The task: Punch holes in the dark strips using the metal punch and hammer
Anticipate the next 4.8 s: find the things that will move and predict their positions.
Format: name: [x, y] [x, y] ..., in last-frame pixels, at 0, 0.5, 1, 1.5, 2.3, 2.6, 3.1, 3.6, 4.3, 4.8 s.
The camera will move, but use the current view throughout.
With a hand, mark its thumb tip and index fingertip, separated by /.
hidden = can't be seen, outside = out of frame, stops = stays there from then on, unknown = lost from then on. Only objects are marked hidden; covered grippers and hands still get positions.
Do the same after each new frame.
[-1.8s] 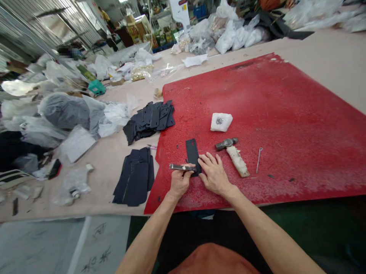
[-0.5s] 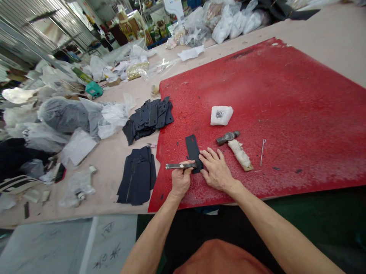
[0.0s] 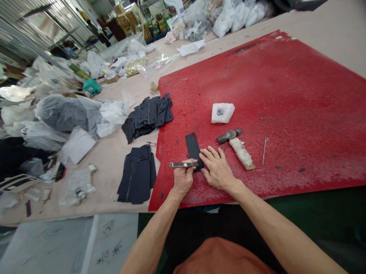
right hand: [204, 169]/[199, 156] [204, 169]/[199, 156] [204, 169]/[200, 158] [204, 169]/[199, 168] [206, 170]/[201, 163] [206, 170]/[202, 161] [207, 169]/[202, 161] [207, 169]/[201, 159] stops

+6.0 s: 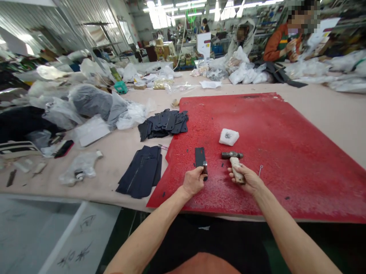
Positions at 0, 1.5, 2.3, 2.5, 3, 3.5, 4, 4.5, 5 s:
metal punch: [205, 170] [207, 171] [192, 161] [186, 162] [178, 167] [181, 168] [191, 174] [187, 172] [180, 168]
hammer with white-wrapped handle: [235, 164] [219, 170] [240, 173] stops
dark strip: [200, 161] [200, 161] [200, 161] [201, 164] [197, 164] [168, 123] hidden hidden hidden
dark strip: hidden hidden hidden hidden hidden hidden hidden [155, 157] [202, 179]
left hand: [204, 175]/[206, 174] [204, 174]/[206, 175] [198, 167]/[202, 167] [193, 167]/[196, 167] [183, 172]/[187, 170] [184, 175]/[187, 175] [189, 180]/[191, 178] [187, 177]/[189, 175] [186, 171]/[189, 169]
right hand: [233, 169]/[234, 165] [233, 183]/[217, 161] [220, 170]/[217, 169] [205, 174]/[208, 169] [202, 172]/[203, 174] [168, 129]/[171, 134] [153, 172]/[154, 163] [163, 149]/[166, 148] [210, 197]/[208, 202]

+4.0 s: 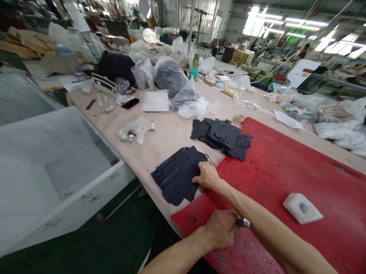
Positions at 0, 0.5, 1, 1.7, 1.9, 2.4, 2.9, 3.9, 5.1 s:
metal punch: [242, 223] [236, 215] [231, 204] [253, 211] [261, 217] [256, 212] [258, 214] [263, 219] [262, 218]
dark strip: hidden [210, 171] [247, 237] [241, 244] stops
left hand: [236, 229]/[240, 229] [234, 222]/[239, 222] [237, 214]/[241, 215] [261, 224]/[263, 224] [263, 227]/[267, 228] [261, 222]/[264, 223] [262, 224]/[265, 225] [259, 226]/[264, 228] [258, 231]/[263, 232]
right hand: [194, 180]/[197, 171] [227, 171]/[232, 173] outside [248, 257]/[260, 237] [250, 259]/[262, 239] [252, 259]/[264, 239] [253, 260]/[266, 239] outside unknown

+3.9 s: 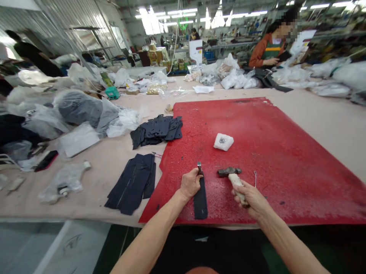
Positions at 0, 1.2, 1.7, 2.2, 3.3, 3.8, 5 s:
metal punch: [200, 169] [198, 170] [199, 171] [200, 173] [184, 176] [191, 172] [192, 175]
hammer with white-wrapped handle: [236, 182] hidden hidden [235, 171] stops
dark strip: [200, 198] [200, 198] [200, 198] [200, 198] [200, 185] [200, 168] [200, 168]

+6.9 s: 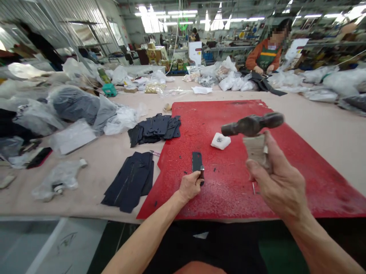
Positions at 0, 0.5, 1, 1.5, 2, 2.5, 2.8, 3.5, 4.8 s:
metal punch: [202, 175] [202, 175] [202, 177] [198, 173] [179, 165] [174, 173] [176, 174] [174, 171] [171, 170]
hammer with white-wrapped handle: [256, 143] [247, 151] [219, 176] [237, 170] [239, 175] stops
dark strip: [197, 165] [197, 165] [197, 165] [197, 165] [197, 165] [197, 168] [195, 169] [198, 155] [214, 162]
left hand: [200, 181]/[203, 180] [200, 180]/[201, 181] [200, 180]/[201, 182] [199, 179]/[202, 178] [186, 169]/[187, 169] [180, 178]/[183, 175] [180, 178]/[184, 176] [179, 176]/[182, 175] [179, 174]/[181, 173]
right hand: [246, 166]/[259, 141] [240, 177]/[241, 147] [235, 190]/[221, 170] [232, 179]/[231, 169] [205, 186]/[202, 175] [196, 178]/[201, 171] [198, 178]/[201, 171] [195, 165]/[192, 160] [206, 153]/[204, 161]

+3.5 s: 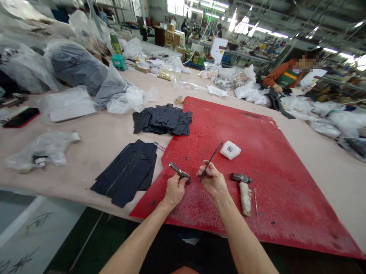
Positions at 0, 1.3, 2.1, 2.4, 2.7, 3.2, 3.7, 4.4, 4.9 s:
metal punch: [180, 171] [178, 169] [183, 176] [189, 180] [189, 179] [185, 176] [179, 172] [186, 167] [166, 168]
dark strip: [211, 161] [232, 172] hidden hidden hidden hidden hidden hidden hidden
dark strip: hidden hidden hidden hidden hidden [159, 162] [206, 180] [207, 192] [204, 195]
left hand: [185, 178]/[188, 177] [186, 175]/[187, 175] [186, 183]/[187, 185] [188, 188]/[190, 187] [189, 187]/[191, 187] [187, 184]/[190, 185] [186, 177]/[188, 176] [192, 175]/[194, 175] [177, 171]/[177, 171]
right hand: [207, 171]/[204, 164] [224, 162]/[218, 169] [163, 150]/[163, 146] [144, 178]/[134, 171] [145, 177]/[139, 171] [175, 152]/[173, 156] [221, 195]/[215, 191] [208, 206]/[215, 196] unknown

